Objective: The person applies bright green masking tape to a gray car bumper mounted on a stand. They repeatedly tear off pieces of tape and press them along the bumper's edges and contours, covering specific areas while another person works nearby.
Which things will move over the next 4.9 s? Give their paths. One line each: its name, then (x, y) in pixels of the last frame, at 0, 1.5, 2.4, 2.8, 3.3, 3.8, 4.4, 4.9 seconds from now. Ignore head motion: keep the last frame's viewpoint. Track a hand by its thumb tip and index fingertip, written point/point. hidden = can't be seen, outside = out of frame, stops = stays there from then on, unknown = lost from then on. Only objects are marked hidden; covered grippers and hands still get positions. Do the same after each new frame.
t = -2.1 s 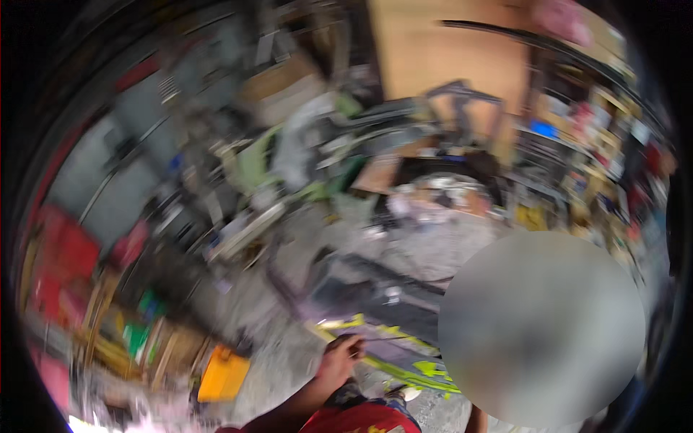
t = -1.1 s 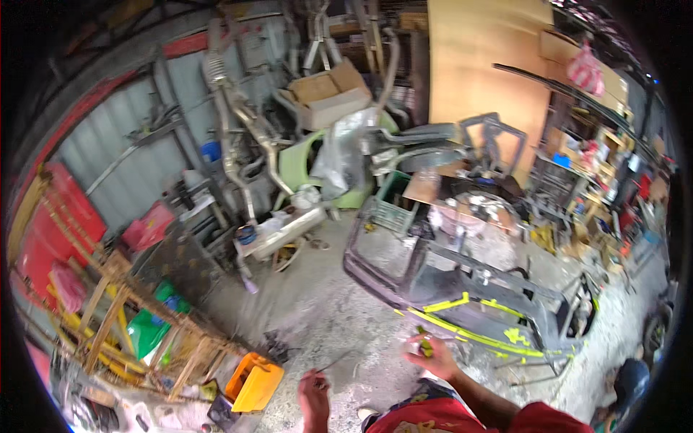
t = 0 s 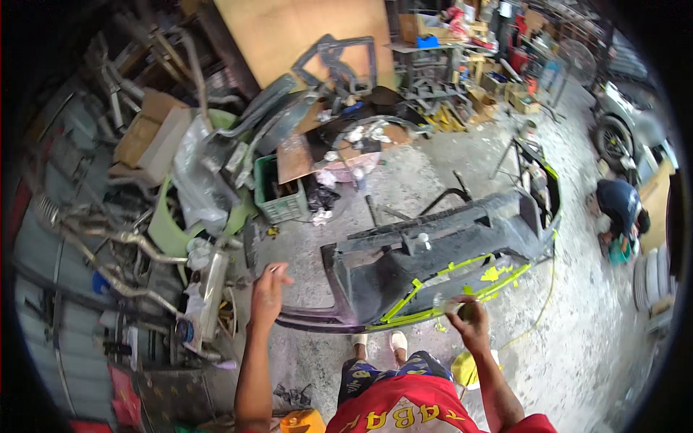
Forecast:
roll of bright green masking tape: (465, 306) (582, 388) (630, 262) (618, 189) (574, 164) (522, 173) (534, 195) (541, 192)
small clear plastic cup: (444, 304) (579, 374) (626, 259) (610, 189) (572, 178) hidden hidden hidden
small clear plastic cup: (424, 240) (545, 272) (598, 217) (579, 210) (572, 249) (580, 276) (593, 266) (597, 266)
left hand: (279, 271)/(285, 268) (547, 276)/(537, 267) (600, 218)/(593, 214) (582, 209)/(575, 209) (574, 245)/(568, 249) (577, 268)/(576, 274) (589, 260)/(588, 265) (592, 260)/(592, 265)
right hand: (446, 314)/(454, 302) (575, 380)/(581, 380) (624, 259)/(626, 259) (613, 194)/(613, 190) (575, 183)/(572, 174) (532, 189)/(526, 186) (537, 211)/(535, 211) (532, 215)/(531, 216)

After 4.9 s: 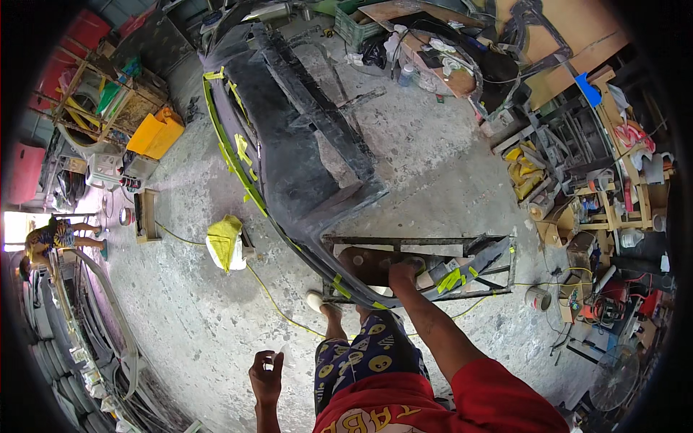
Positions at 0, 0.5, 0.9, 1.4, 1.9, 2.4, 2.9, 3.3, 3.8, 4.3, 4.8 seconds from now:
roll of bright green masking tape: (416, 273) (413, 276) (409, 280) (359, 298) (342, 286) (372, 315) (337, 315) (313, 316) (318, 337) (336, 355) (257, 260)
small clear plastic cup: hidden hidden hidden (345, 280) (322, 279) (361, 307) (352, 298) (326, 296) (322, 325) (337, 343) (258, 245)
small clear plastic cup: (269, 363) (266, 367) (262, 325) (318, 282) (312, 278) hidden hidden hidden hidden hidden hidden
left hand: (281, 356)/(273, 355) (277, 360)/(270, 360) (279, 322)/(266, 313) (311, 294)/(321, 269) (302, 290)/(318, 266) (259, 231)/(267, 229) (280, 264)/(289, 253) (289, 313)/(305, 295) (274, 336)/(290, 318) (198, 232)/(205, 226) (187, 137)/(191, 133)
right hand: (393, 274)/(394, 275) (398, 270)/(400, 266) (383, 293)/(387, 285) (316, 307)/(339, 278) (300, 300)/(315, 276) (340, 324)/(362, 305) (334, 320)/(347, 287) (314, 320)/(321, 292) (306, 344)/(316, 322) (319, 354)/(328, 342) (248, 251)/(260, 243)

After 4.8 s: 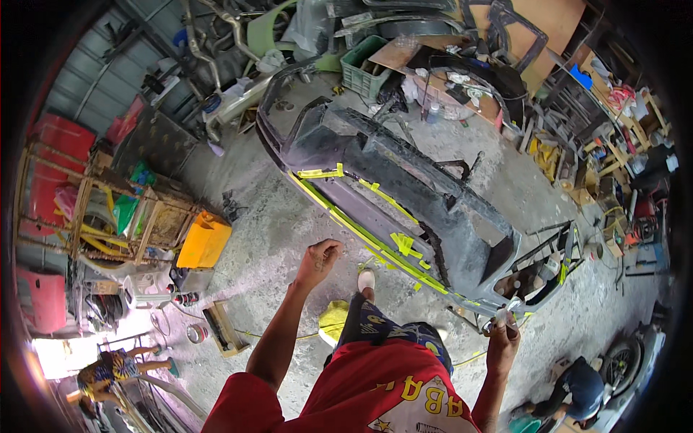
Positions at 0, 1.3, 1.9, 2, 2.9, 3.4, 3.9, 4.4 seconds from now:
roll of bright green masking tape: (509, 323) (470, 300) (482, 332) (489, 334) (532, 326) (529, 329) (484, 300) (340, 250)
small clear plastic cup: (504, 314) (454, 285) (476, 326) (485, 331) (531, 323) (530, 326) (510, 300) (435, 216)
left hand: (336, 252)/(340, 246) (436, 306)/(440, 305) (423, 253)/(421, 256) (431, 233)/(428, 236) (440, 213)/(434, 209) (449, 207)/(442, 205) (464, 302)/(477, 283) (328, 243)/(333, 239)
right hand: (502, 321)/(499, 312) (443, 301)/(455, 287) (460, 333)/(470, 325) (469, 334)/(479, 325) (516, 329)/(521, 319) (513, 334)/(520, 323) (489, 336)/(477, 311) (430, 239)/(435, 232)

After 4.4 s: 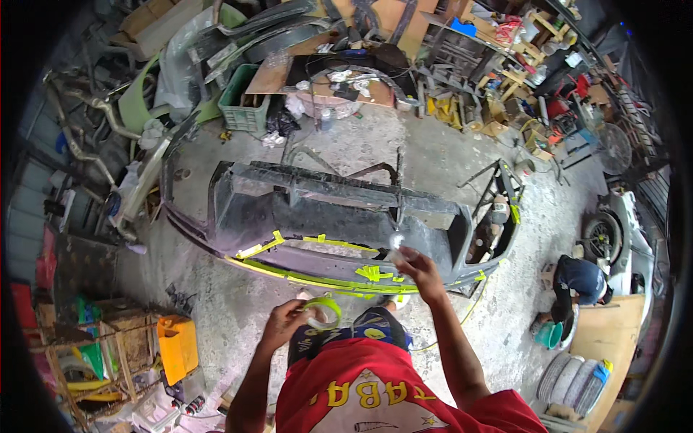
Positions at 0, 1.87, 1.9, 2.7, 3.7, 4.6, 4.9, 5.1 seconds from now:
roll of bright green masking tape: (323, 314) (363, 297) (362, 297) (364, 309) (362, 314) (369, 322) (376, 343) (473, 314)
small clear plastic cup: (396, 245) (342, 204) stops
left hand: (309, 314)/(309, 307) (341, 290)/(349, 277) (340, 291)/(347, 278) (341, 320)/(339, 313) (343, 326)/(342, 313) (345, 338)/(339, 334) (343, 370)/(337, 363) (245, 302)/(240, 300)
right hand: (399, 264)/(397, 252) (365, 322)/(355, 317) (364, 322)/(355, 318) (348, 335)/(356, 327) (356, 334)/(358, 328) (367, 344)/(368, 334) (374, 373)/(381, 367) (457, 330)/(463, 330)

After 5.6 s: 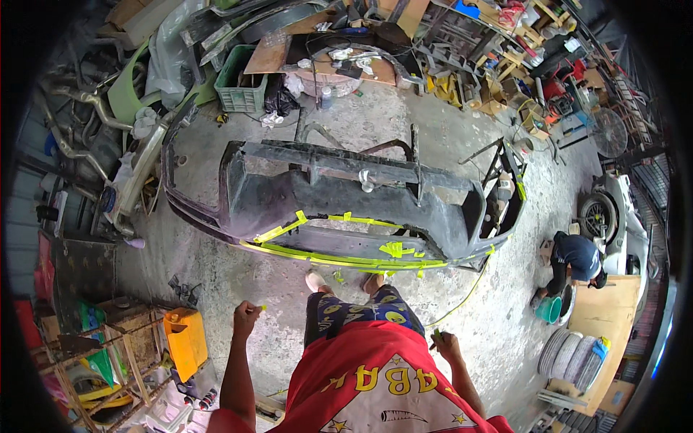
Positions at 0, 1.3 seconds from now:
roll of bright green masking tape: (437, 339) (396, 337)
torn piece of green masking tape: (263, 307) (333, 254)
left hand: (261, 309)/(255, 312) (327, 259)/(324, 258)
right hand: (432, 335)/(435, 342) (394, 322)/(398, 319)

